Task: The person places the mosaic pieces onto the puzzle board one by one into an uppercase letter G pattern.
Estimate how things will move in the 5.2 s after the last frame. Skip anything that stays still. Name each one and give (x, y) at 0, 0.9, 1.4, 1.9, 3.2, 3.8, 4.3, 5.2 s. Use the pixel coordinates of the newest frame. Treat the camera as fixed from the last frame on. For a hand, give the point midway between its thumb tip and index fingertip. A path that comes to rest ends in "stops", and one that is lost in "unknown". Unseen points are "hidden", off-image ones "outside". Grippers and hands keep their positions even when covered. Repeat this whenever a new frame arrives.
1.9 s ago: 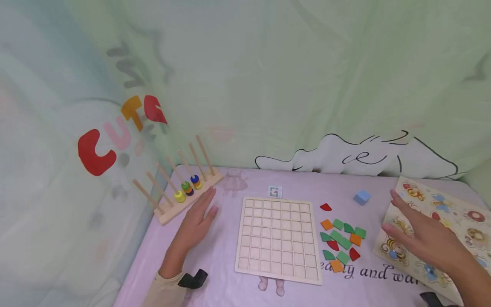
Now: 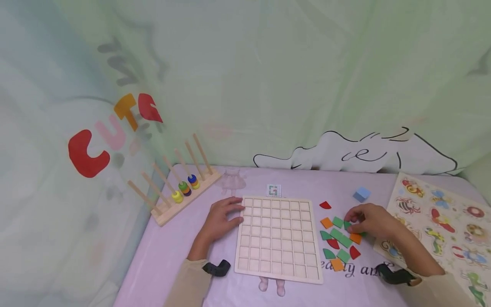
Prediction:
green quarter-circle tile: (348, 225) (345, 222) (324, 214) (304, 212) (287, 211) stops
right hand: (356, 225) (354, 222) (333, 212) (315, 210) (298, 210) (297, 211) stops

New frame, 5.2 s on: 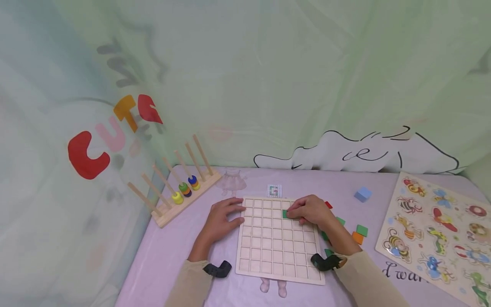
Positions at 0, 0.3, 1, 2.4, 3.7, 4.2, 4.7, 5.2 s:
orange square tile: hidden hidden hidden (328, 223) (322, 218) (302, 214) (287, 213) (278, 209)
right hand: (298, 214) (298, 213) (306, 208) (339, 222) (334, 218) (313, 212) (299, 209) (290, 205)

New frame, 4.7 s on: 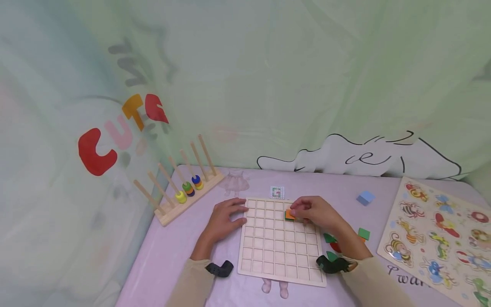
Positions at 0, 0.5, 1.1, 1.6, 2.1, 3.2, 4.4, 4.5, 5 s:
orange square tile: (290, 214) (281, 211) (279, 215) stops
right hand: (301, 211) (292, 206) (291, 211) (292, 212) (292, 212) (319, 211) (354, 226) stops

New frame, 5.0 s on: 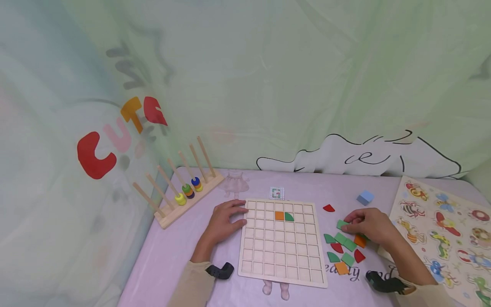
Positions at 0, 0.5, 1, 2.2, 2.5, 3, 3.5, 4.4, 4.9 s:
green square tile: (342, 225) (335, 221) (313, 219) (279, 217) (273, 214) stops
right hand: (354, 225) (348, 222) (325, 218) (291, 216) (285, 212) stops

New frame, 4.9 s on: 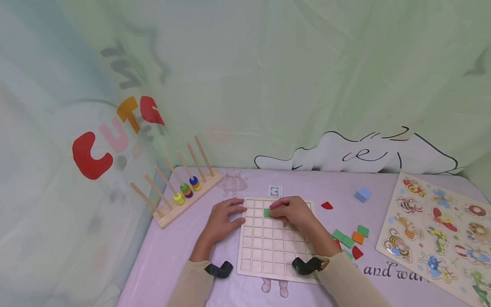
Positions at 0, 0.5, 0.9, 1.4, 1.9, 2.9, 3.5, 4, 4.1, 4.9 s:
green quarter-circle tile: (328, 236) (328, 236) (328, 236) (328, 236) (327, 235) (329, 236) (307, 219) (280, 211) (274, 212) (260, 212)
right hand: (281, 209) (301, 205) (330, 217) (335, 231) (335, 234) (339, 234) (315, 218) (290, 211) (286, 210) (273, 209)

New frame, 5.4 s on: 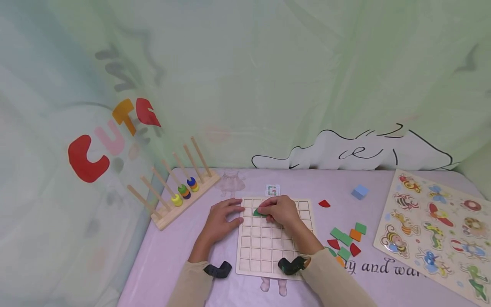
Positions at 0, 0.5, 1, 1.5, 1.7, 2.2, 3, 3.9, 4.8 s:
right hand: (270, 208) (269, 209) (270, 209) (270, 210) (270, 210) (272, 209) (327, 216) (345, 231) (345, 231)

